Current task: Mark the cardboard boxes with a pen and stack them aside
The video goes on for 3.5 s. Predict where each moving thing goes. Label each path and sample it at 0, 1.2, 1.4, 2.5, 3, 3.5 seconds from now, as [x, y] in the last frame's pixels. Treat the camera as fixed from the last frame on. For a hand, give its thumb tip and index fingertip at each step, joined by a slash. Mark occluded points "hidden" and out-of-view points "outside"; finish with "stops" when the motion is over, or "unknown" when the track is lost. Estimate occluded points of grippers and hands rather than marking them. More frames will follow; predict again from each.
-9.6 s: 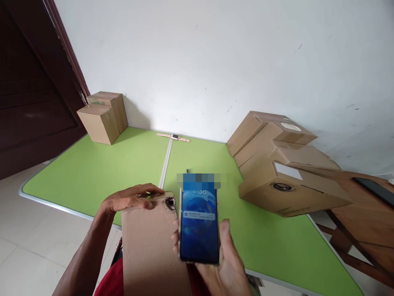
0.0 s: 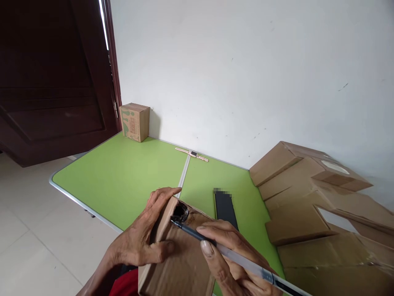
smartphone in clear case: [225, 210] [225, 210] [225, 207] hidden [177, 254] [259, 235]
black and white marker pen: [240, 259] [201, 206] [203, 213] stops
plain brown cardboard box: [179, 253] [182, 246] [183, 248] [181, 261] [178, 259] [175, 258]
left hand: [165, 248]/[179, 192] [160, 206]/[161, 190] [161, 209]/[162, 190] [172, 231]/[170, 187] unknown
right hand: [206, 238]/[200, 232] [201, 215]/[201, 216] [211, 212]/[215, 211] unknown

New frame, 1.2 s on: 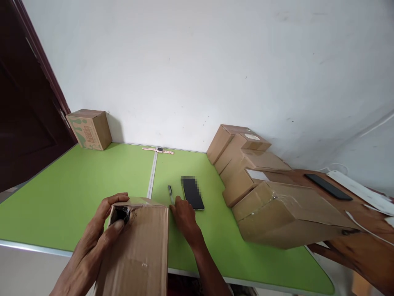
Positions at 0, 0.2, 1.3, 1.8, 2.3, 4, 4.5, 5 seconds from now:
smartphone in clear case: [193, 193] [192, 191] hidden [138, 258] [208, 208] [191, 193] stops
plain brown cardboard box: [135, 249] [137, 251] [137, 264] [134, 264] [132, 263] outside outside outside
left hand: [117, 216]/[121, 198] [120, 219]/[123, 197] [135, 236]/[132, 191] unknown
right hand: [173, 206]/[174, 207] [180, 200]/[184, 198] unknown

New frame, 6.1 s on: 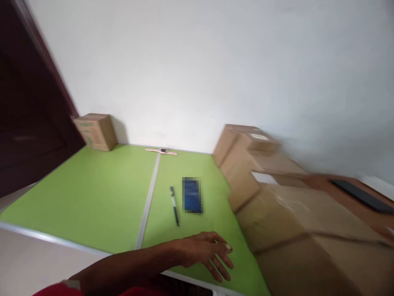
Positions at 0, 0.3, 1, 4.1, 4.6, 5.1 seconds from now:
green-printed coconut cardboard box: [97, 132] [97, 132] [105, 133] [116, 207] [109, 251] [119, 269]
left hand: [238, 248]/[229, 249] [137, 173]/[139, 174] [97, 145]/[93, 144] [70, 204]/[91, 182] [93, 225]/[96, 187] [119, 218]/[122, 184]

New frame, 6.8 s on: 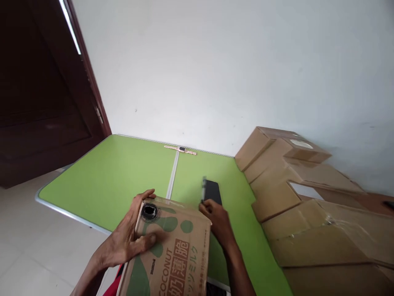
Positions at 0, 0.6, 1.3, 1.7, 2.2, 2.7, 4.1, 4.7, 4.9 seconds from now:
smartphone in clear case: [213, 195] [213, 195] [213, 195] [213, 195] [211, 191] [212, 197] hidden hidden [239, 203]
black and white marker pen: [203, 194] [202, 256] [220, 227] [190, 183] [185, 187] stops
green-printed coconut cardboard box: [167, 249] [164, 267] [170, 251] [173, 239] [172, 237] [170, 237] [203, 242] [168, 253] [169, 258]
left hand: [154, 231]/[152, 192] [160, 246]/[159, 195] [158, 243]/[158, 197] [156, 227]/[154, 195] [156, 226]/[154, 195] [154, 223]/[151, 195] [160, 254]/[158, 199] [156, 231]/[151, 199] [156, 231]/[152, 201]
right hand: [199, 200]/[204, 210] [171, 237]/[167, 230] [194, 210]/[192, 210] [186, 184]/[190, 188] [201, 193]/[208, 195] [209, 202]/[213, 205] unknown

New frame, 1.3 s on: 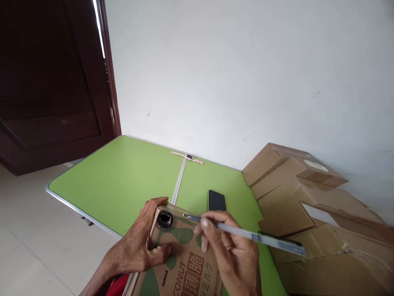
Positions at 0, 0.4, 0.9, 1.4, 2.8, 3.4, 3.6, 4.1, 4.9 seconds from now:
smartphone in clear case: [217, 204] [217, 204] [219, 203] [220, 209] hidden hidden [252, 217] [220, 206] [219, 207]
black and white marker pen: [245, 234] [198, 192] [194, 195] stops
green-printed coconut cardboard box: [177, 257] [181, 246] [180, 244] [178, 243] [212, 252] [176, 259] [176, 264] [177, 255] [173, 251]
left hand: [165, 247]/[168, 202] [166, 231]/[163, 199] [165, 230]/[163, 199] [164, 227]/[160, 198] [169, 258]/[167, 203] [165, 235]/[160, 203] [166, 235]/[161, 204] [162, 222]/[164, 198] [143, 208]/[157, 194]
right hand: [207, 218]/[204, 218] [192, 192]/[195, 197] [207, 204]/[214, 207] [215, 214]/[218, 217] unknown

